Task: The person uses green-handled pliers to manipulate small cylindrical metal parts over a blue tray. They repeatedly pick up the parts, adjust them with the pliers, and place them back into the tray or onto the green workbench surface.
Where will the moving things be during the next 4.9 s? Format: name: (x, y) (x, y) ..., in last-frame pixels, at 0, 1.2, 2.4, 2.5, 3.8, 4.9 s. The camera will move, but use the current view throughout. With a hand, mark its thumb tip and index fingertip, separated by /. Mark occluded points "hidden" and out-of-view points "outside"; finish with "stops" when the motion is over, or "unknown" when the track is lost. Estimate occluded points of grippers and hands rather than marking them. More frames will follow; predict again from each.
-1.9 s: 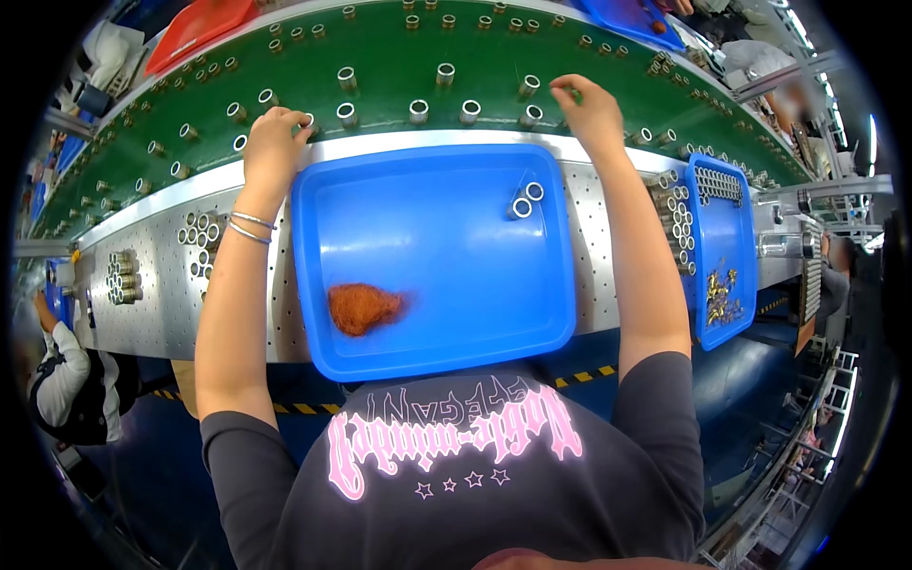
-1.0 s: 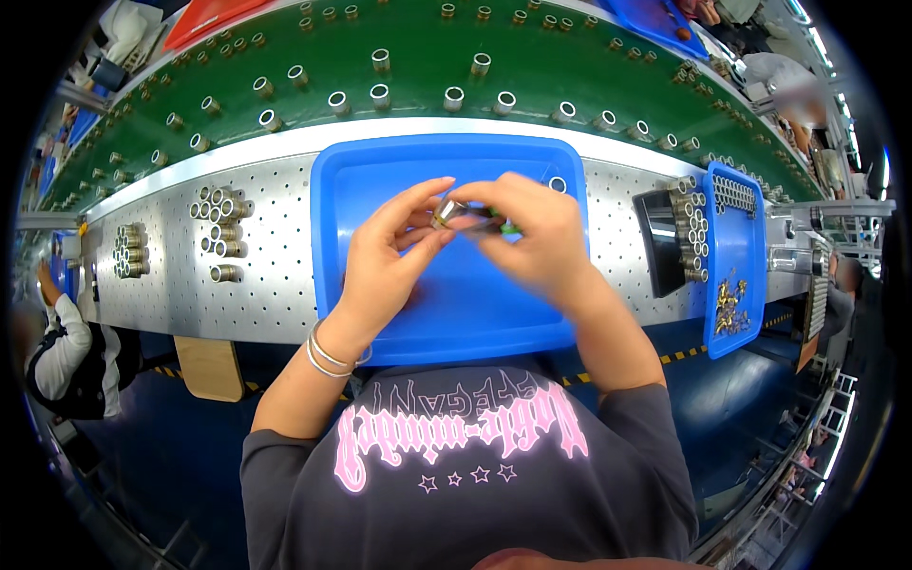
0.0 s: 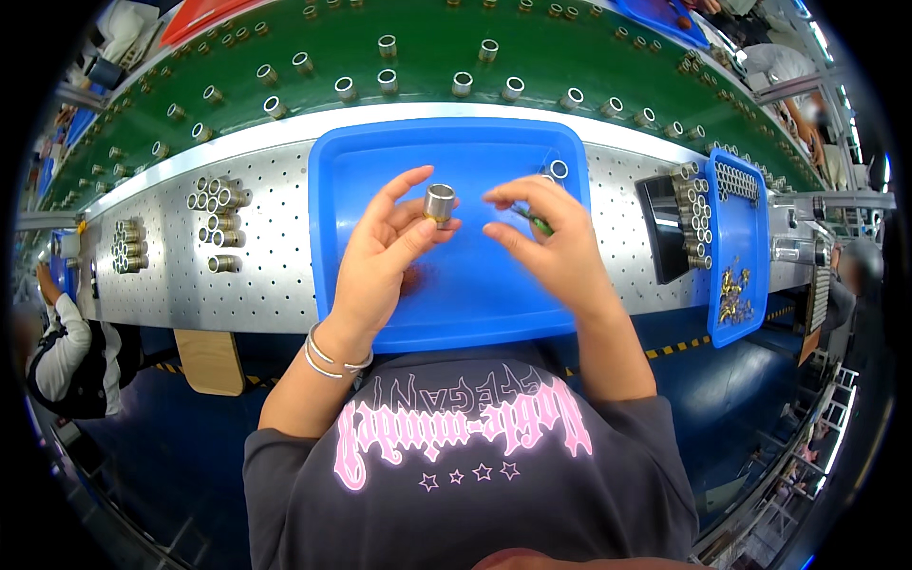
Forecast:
green-handled snips: (534, 219) (512, 207) (561, 180) (566, 178) (598, 174) (476, 221)
cylindrical metal part: (439, 204) (454, 230) (443, 220) (440, 217) (440, 216) (426, 201)
left hand: (436, 222)/(429, 172) (450, 252)/(430, 175) (441, 247)/(434, 188) (440, 244)/(435, 189) (438, 236)/(437, 192) (427, 222)/(417, 179)
right hand: (490, 228)/(495, 202) (482, 211)/(481, 194) (517, 188)/(518, 187) (525, 184)/(521, 187) (562, 176)/(542, 173) (459, 224)/(465, 211)

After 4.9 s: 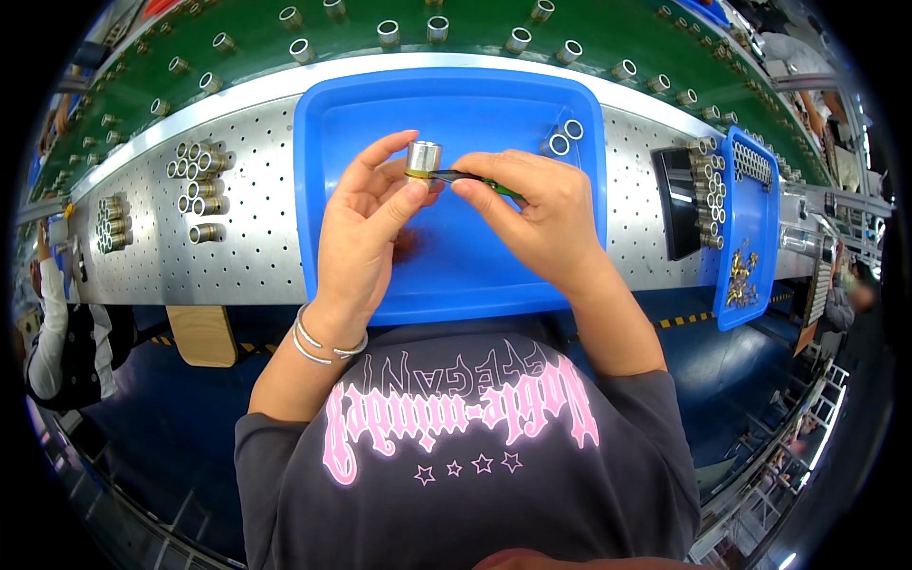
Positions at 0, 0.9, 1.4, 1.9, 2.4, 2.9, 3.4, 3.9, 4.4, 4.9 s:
green-handled snips: (480, 182) (473, 183) (505, 164) (493, 176) (513, 171) (481, 184) (482, 182) (562, 83) (580, 15) (509, 113)
cylindrical metal part: (423, 160) (418, 164) (422, 168) (421, 172) (423, 180) (408, 161) (419, 161) (340, 92) (307, 52) (312, 38)
cylindrical metal part: (543, 10) (543, 10) (543, 10) (543, 10) (543, 10) (543, 10) (543, 10) (543, 10) (571, 15) (450, 93)
left hand: (423, 183)/(412, 134) (420, 181)/(416, 137) (413, 174)/(423, 139) (434, 197)/(431, 144) (428, 194)/(438, 150) (420, 177)/(412, 128) (433, 185)/(421, 128) (358, 101)/(356, 99) (303, 39)/(297, 46) (448, 140)/(449, 87)
right hand: (460, 186)/(467, 171) (451, 193)/(454, 173) (471, 167)/(473, 157) (472, 182)/(472, 157) (491, 172)/(491, 146) (460, 189)/(457, 164) (460, 182)/(458, 167) (518, 78)/(526, 67) (574, 16)/(580, 13) (476, 112)/(469, 100)

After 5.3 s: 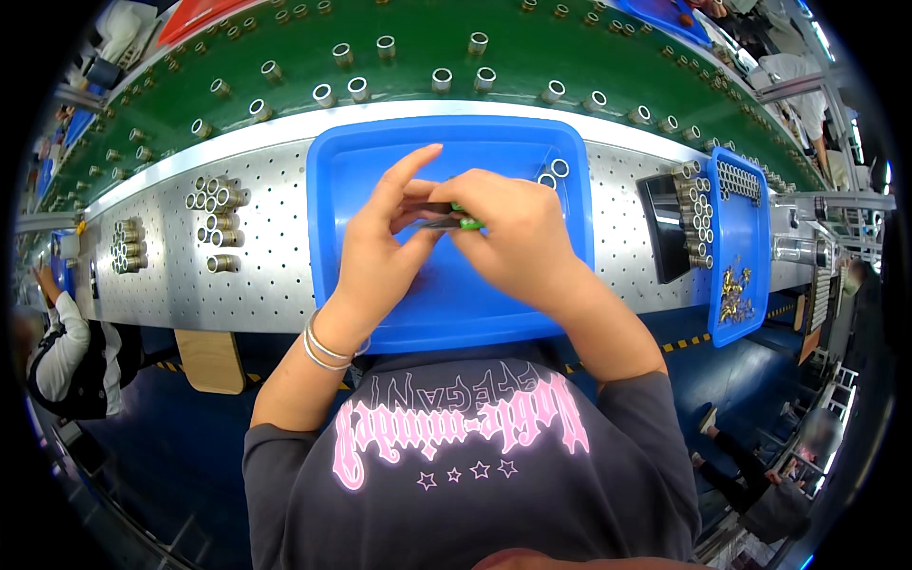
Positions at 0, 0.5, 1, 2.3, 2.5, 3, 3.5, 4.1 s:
green-handled snips: (456, 217) (462, 229) (510, 225) (600, 140) (640, 169) (653, 186) (475, 217) (480, 222)
cylindrical metal part: (439, 178) (434, 211) (415, 204) (429, 231) (422, 222) (430, 226) (406, 207) (423, 213)
left hand: (443, 225)/(433, 149) (437, 234)/(414, 160) (417, 217)/(418, 172) (432, 243)/(433, 192) (422, 231)/(426, 187) (434, 239)/(433, 192) (413, 217)/(409, 177) (427, 223)/(422, 181)
right hand: (454, 219)/(440, 195) (445, 236)/(443, 221) (478, 232)/(483, 216) (568, 123)/(564, 128) (604, 152)/(592, 152) (599, 174)/(585, 161) (457, 225)/(463, 200) (460, 225)/(465, 211)

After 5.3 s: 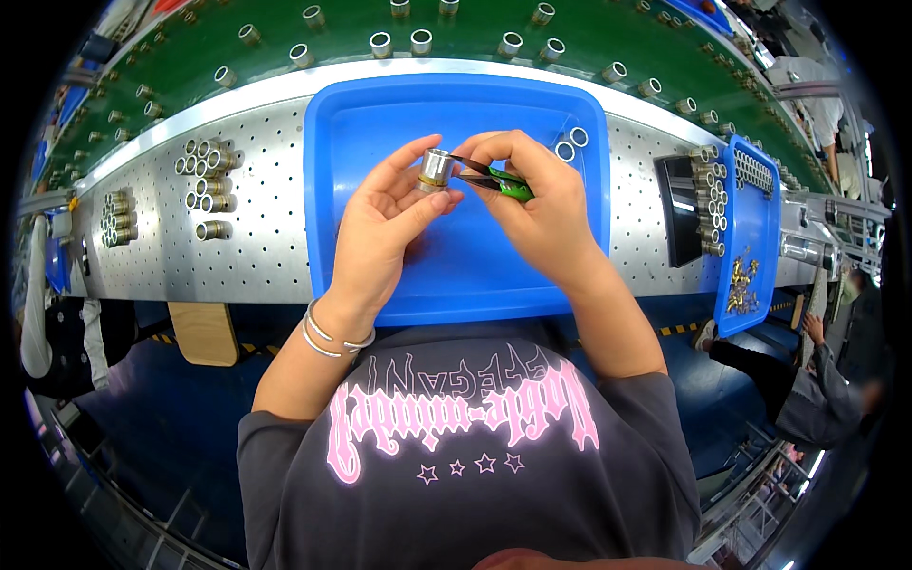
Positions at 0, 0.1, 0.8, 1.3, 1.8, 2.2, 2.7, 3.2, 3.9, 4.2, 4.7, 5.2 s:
green-handled snips: (497, 178) (498, 180) (511, 176) (493, 185) (499, 184) (563, 119) (572, 20) (506, 124) (517, 207) (517, 181) (545, 148) (626, 171)
cylindrical metal part: (436, 168) (437, 168) (432, 165) (445, 161) (453, 153) (373, 100) (291, 48) (310, 35) stops
cylindrical metal part: (543, 14) (543, 14) (543, 14) (543, 14) (543, 14) (543, 14) (564, 18) (456, 105) (435, 144) (490, 194) (488, 191) (455, 160)
left hand: (441, 189)/(440, 141) (441, 191)/(439, 141) (437, 184)/(433, 138) (447, 191)/(435, 135) (454, 188)/(440, 134) (367, 106)/(375, 105) (302, 50)/(300, 46) (449, 151)/(452, 94) (428, 173)/(431, 127) (460, 219)/(461, 141) (461, 216)/(459, 155) (437, 186)/(442, 144)
right hand: (482, 185)/(477, 158) (482, 187)/(477, 160) (480, 188)/(486, 157) (473, 186)/(476, 174) (478, 184)/(479, 170) (522, 116)/(532, 100) (570, 24)/(570, 16) (476, 129)/(472, 108) (484, 208)/(485, 194) (488, 192)/(479, 177) (502, 156)/(496, 164) (571, 165)/(561, 169)

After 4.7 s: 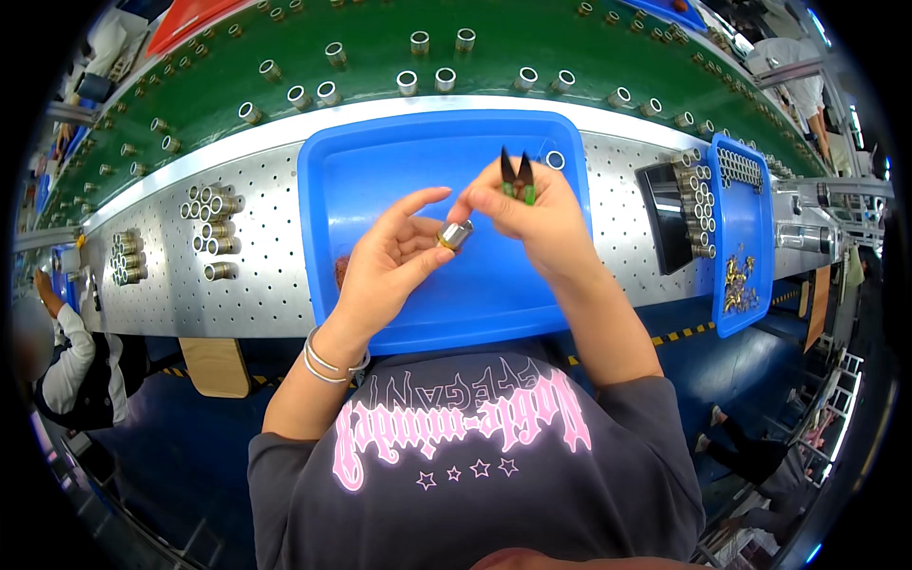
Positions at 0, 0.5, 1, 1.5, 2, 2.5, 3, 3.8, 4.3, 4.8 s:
green-handled snips: (517, 181) (589, 198) (585, 177) (470, 212) (475, 214) (477, 213) (469, 218) (484, 216) (497, 221) (477, 222)
cylindrical metal part: (455, 235) (424, 210) (428, 220) (411, 198) (419, 200) (421, 198) (425, 198) (426, 206) (433, 218) (410, 201)
left hand: (448, 249)/(442, 191) (422, 224)/(426, 183) (428, 231)/(428, 189) (418, 217)/(409, 176) (424, 221)/(415, 178) (426, 221)/(416, 177) (421, 216)/(420, 176) (435, 224)/(431, 179) (440, 234)/(446, 190) (425, 220)/(416, 174)
right hand: (477, 193)/(474, 200) (536, 199)/(529, 203) (522, 181)/(507, 174) (453, 219)/(454, 202) (457, 219)/(460, 206) (458, 217)/(461, 205) (455, 229)/(453, 209) (466, 220)/(464, 198) (474, 229)/(471, 204) (458, 231)/(458, 207)

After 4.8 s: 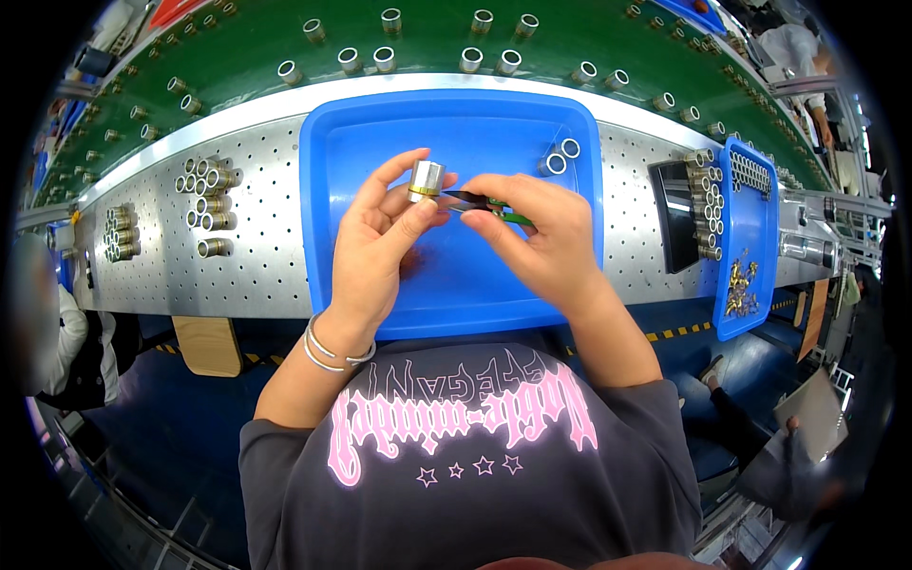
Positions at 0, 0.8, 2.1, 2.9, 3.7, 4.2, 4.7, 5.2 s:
green-handled snips: (489, 207) (497, 207) (510, 141) (522, 231) (544, 167) (557, 128) (637, 172) (623, 159)
cylindrical metal part: (425, 180) (437, 186) (273, 75) stops
cylindrical metal part: (527, 26) (527, 26) (452, 140) (435, 184) (444, 202) (454, 219) (423, 191) (420, 193)
left hand: (433, 201)/(426, 153) (445, 214)/(429, 159) (442, 163)/(451, 120) (430, 197)/(435, 154) (442, 223)/(442, 169) (453, 236)/(454, 177) (415, 203)/(421, 157) (407, 203)/(419, 157)
right hand: (469, 215)/(470, 189) (471, 208)/(475, 195) (476, 151)/(470, 135) (489, 239)/(490, 227) (508, 170)/(512, 172) (524, 119)/(520, 129) (595, 164)/(582, 159) (579, 147)/(569, 145)

